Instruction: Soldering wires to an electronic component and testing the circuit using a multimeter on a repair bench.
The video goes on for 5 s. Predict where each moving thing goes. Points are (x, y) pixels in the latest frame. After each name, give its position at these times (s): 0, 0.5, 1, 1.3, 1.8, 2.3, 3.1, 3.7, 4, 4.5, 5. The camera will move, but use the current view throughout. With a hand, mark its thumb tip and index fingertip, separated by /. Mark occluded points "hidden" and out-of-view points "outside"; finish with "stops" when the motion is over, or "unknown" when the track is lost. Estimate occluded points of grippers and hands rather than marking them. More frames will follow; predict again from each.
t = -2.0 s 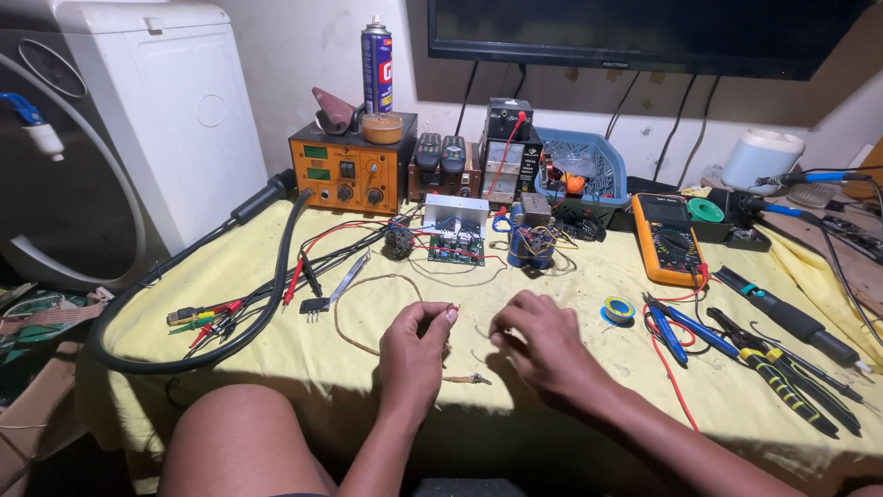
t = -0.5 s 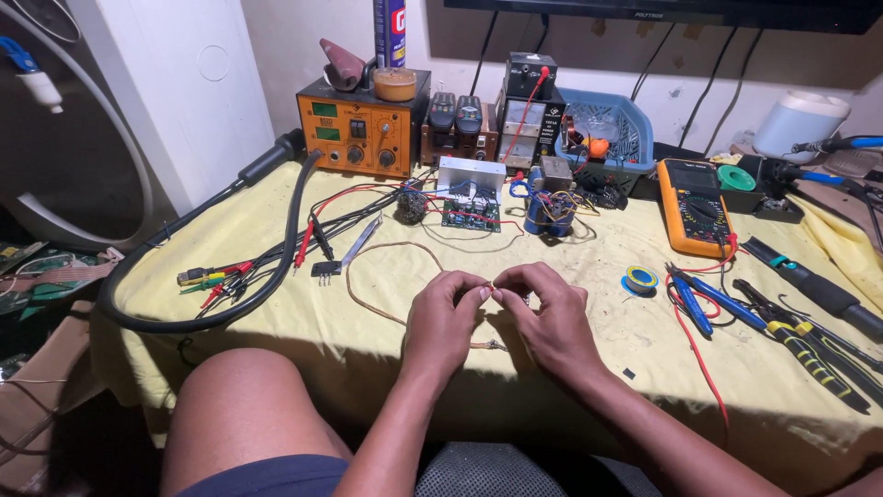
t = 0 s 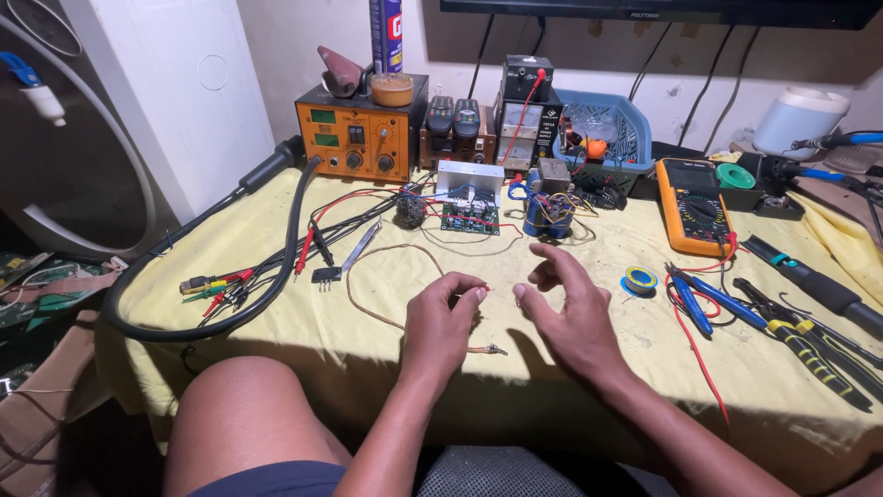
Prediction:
small red LED with wire leads: (486, 289) (491, 289) (494, 281) (496, 275) (496, 273) (496, 271) (490, 271) stops
small resistor with thin leads: (518, 292) (543, 294) (566, 295) (566, 293) (504, 270) (501, 268) (491, 261) stops
left hand: (477, 293)/(485, 289) (487, 291)/(487, 286) (488, 284)/(492, 279) (490, 279)/(493, 275) (488, 278)/(493, 273) (490, 274)/(493, 268) (483, 272)/(487, 271) stops
right hand: (519, 289)/(532, 252) (573, 295)/(564, 281) (577, 293)/(565, 284) (575, 296)/(564, 286) (511, 270)/(509, 267) (506, 268)/(503, 266) (491, 264)/(490, 262) (489, 261)/(490, 264) (489, 254)/(485, 258) (494, 265)/(497, 276) (485, 265)/(488, 269)

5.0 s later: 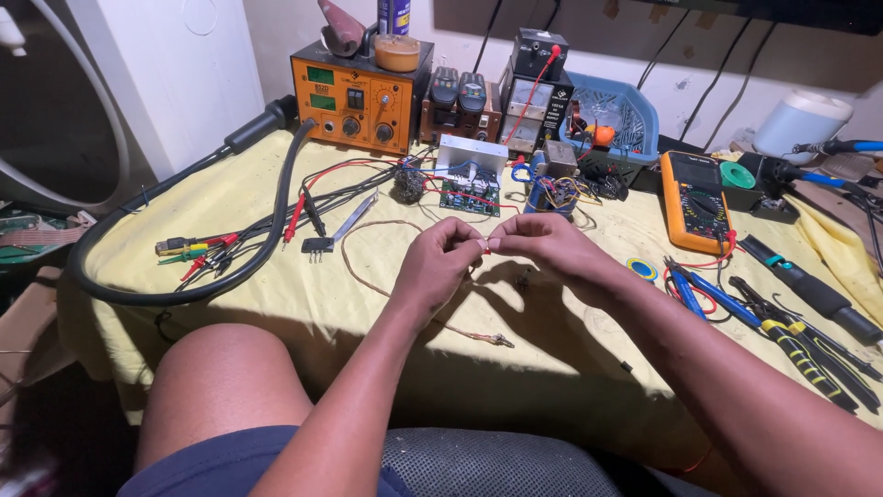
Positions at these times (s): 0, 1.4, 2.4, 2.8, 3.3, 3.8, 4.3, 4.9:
right hand: (487, 244)/(490, 248) (494, 236)/(489, 240) (494, 244)/(489, 244) (502, 229)/(496, 244) (492, 239)/(500, 252) (495, 234)/(493, 242) (493, 243)/(491, 239) (489, 240)/(484, 238)

